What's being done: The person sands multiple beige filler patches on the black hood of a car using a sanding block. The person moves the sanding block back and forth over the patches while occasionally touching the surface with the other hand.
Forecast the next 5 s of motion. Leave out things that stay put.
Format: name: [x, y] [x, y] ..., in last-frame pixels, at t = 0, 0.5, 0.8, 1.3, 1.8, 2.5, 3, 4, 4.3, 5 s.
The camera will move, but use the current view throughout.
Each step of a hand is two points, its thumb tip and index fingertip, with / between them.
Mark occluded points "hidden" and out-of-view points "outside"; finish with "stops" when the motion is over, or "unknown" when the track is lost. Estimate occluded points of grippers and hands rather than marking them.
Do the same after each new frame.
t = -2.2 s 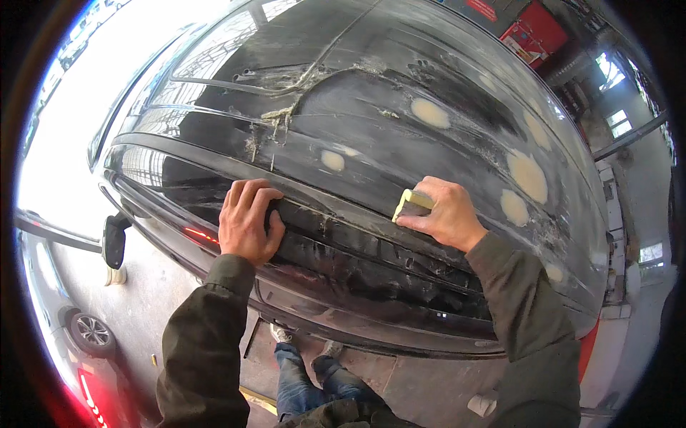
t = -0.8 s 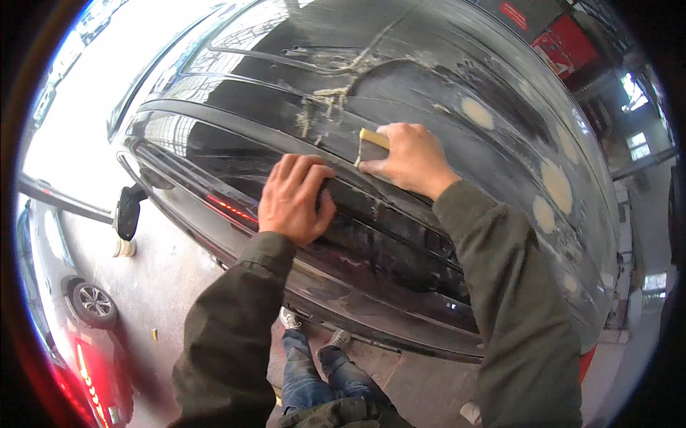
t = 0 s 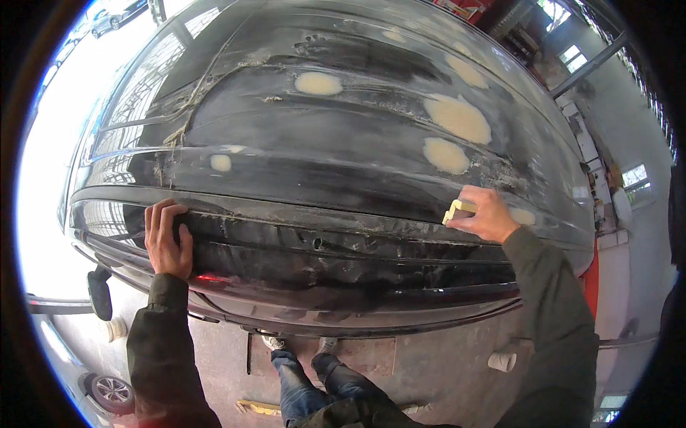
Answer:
yellow sanding block with gray sandpaper: [460, 212] [350, 189] [416, 193] [416, 182] [375, 168] [360, 179] [334, 172] [475, 199] [508, 183] [489, 212]
left hand: [181, 230]/[180, 211] [182, 228]/[181, 210] [182, 231]/[180, 214] [181, 230]/[180, 213] [184, 224]/[183, 206] [182, 228]/[180, 210] [176, 211]/[174, 195] [275, 225]/[266, 213] [282, 225]/[273, 221] [277, 230]/[272, 223]
right hand: [446, 225]/[461, 207] [341, 207]/[358, 180] [408, 216]/[413, 184] [404, 203]/[415, 178] [365, 186]/[377, 153] [344, 211]/[339, 173] [304, 194]/[309, 162] [454, 206]/[463, 181] [509, 192]/[509, 175] [480, 227]/[486, 202]

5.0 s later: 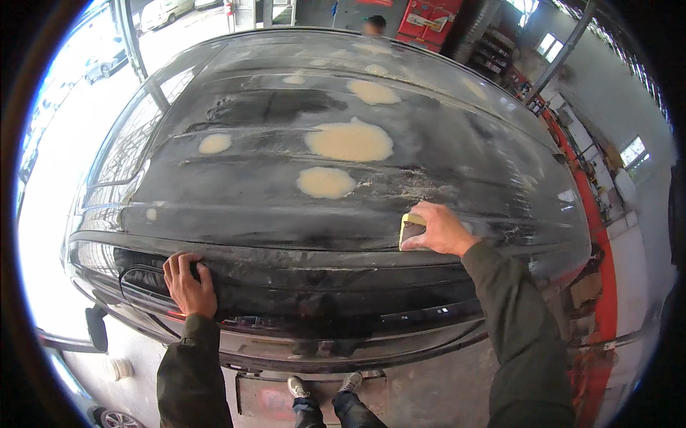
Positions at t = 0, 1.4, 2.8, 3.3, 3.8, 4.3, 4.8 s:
yellow sanding block with gray sandpaper: [413, 230] [253, 220] [384, 227] [370, 210] [331, 216] [444, 207] [304, 183]
right hand: [402, 248]/[409, 220] [248, 240]/[257, 209] [371, 246]/[381, 217] [359, 228]/[371, 201] [323, 242]/[310, 214] [430, 226]/[432, 200] [275, 208]/[282, 170]

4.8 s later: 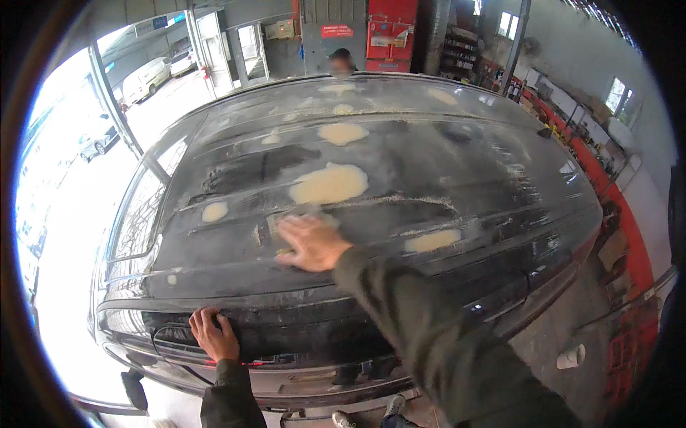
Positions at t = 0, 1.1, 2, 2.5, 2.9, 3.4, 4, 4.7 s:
yellow sanding block with gray sandpaper: [300, 231] [357, 220] [465, 210] [450, 224] [414, 231] [481, 231] [481, 239] [403, 220]
left hand: [219, 317]/[214, 313] [223, 318]/[218, 314] [216, 319]/[210, 316] [206, 320]/[200, 316] [205, 313]/[199, 308] [199, 318]/[193, 314] [200, 315]/[195, 311] [266, 311]/[260, 307]
right hand: [279, 258]/[279, 223] [338, 232]/[343, 216] [432, 227]/[437, 202] [443, 240]/[441, 230] [401, 252]/[398, 236] [473, 248]/[470, 227] [470, 254]/[469, 237] [383, 240]/[384, 219]

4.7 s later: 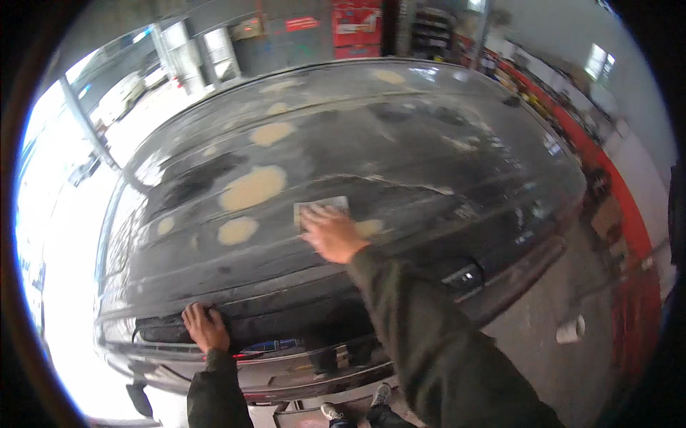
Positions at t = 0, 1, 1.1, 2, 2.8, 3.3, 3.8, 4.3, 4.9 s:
yellow sanding block with gray sandpaper: [322, 215] [404, 167] [419, 163] [421, 221] [422, 222] [400, 227] [412, 215] [320, 251] [294, 247]
left hand: [211, 313]/[206, 310] [224, 310]/[216, 305] [236, 308]/[227, 303] [220, 319]/[213, 312] [218, 322]/[211, 313] [221, 319]/[215, 311] [230, 317]/[223, 308] [232, 317]/[225, 308] [239, 307]/[229, 302]
right hand: [302, 237]/[302, 217] [434, 154]/[413, 158] [444, 151]/[427, 150] [415, 232]/[417, 213] [416, 234]/[423, 216] [395, 240]/[401, 221] [404, 234]/[408, 212] [318, 269]/[324, 245] [293, 265]/[295, 237]

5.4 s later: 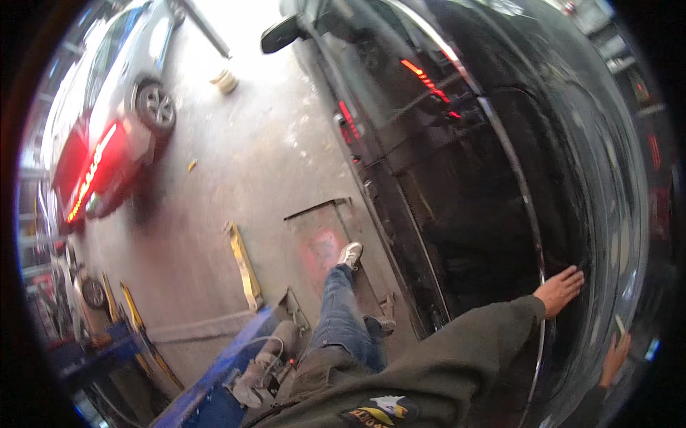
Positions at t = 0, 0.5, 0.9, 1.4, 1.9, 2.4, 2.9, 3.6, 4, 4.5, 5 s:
yellow sanding block with gray sandpaper: [621, 330] [628, 291] [616, 305] [609, 187] [613, 186] [618, 193] [623, 221] [627, 255] [604, 133] [618, 155] [629, 249]
left hand: [566, 296]/[579, 279] [544, 258]/[558, 244] [563, 201]/[576, 179] [567, 182]/[584, 165] [576, 186]/[591, 171] [580, 182]/[592, 166] [577, 177]/[590, 164] [576, 177]/[590, 165] [571, 166]/[586, 155] [574, 173]/[588, 162] [574, 170]/[588, 162]
right hand: [617, 337]/[624, 332] [621, 309]/[634, 289] [608, 315]/[622, 302] [597, 172]/[604, 167] [598, 179]/[607, 168] [606, 185]/[612, 177] [614, 209]/[622, 207] [620, 230]/[628, 241] [590, 112]/[597, 115] [601, 118]/[619, 138] [626, 217]/[631, 233]

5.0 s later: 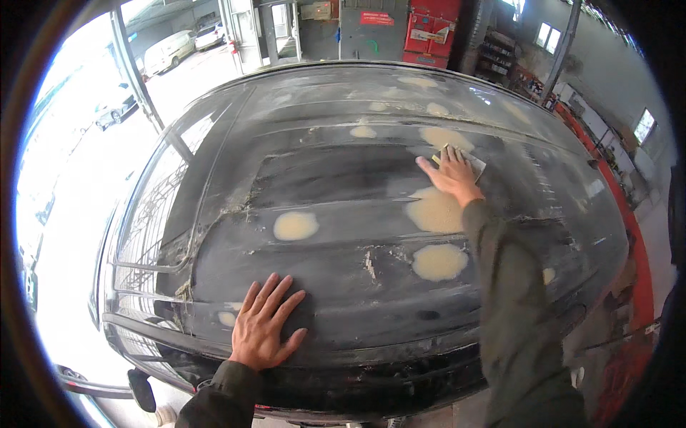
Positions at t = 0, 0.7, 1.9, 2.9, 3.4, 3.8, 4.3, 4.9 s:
yellow sanding block with gray sandpaper: [459, 164] [385, 183] [254, 209] [382, 173] [289, 178] [404, 159] [371, 161] [289, 166]
left hand: [302, 332]/[300, 293] [306, 326]/[301, 288] [311, 324]/[304, 287] [298, 327]/[295, 291] [281, 332]/[278, 297] [290, 335]/[287, 299] [284, 331]/[282, 296] [302, 324]/[299, 289]
right hand: [415, 163]/[440, 149] [367, 186]/[369, 159] [231, 231]/[232, 209] [345, 192]/[355, 162] [260, 200]/[273, 177] [356, 163]/[391, 143] [342, 174]/[351, 151] [262, 186]/[275, 158]

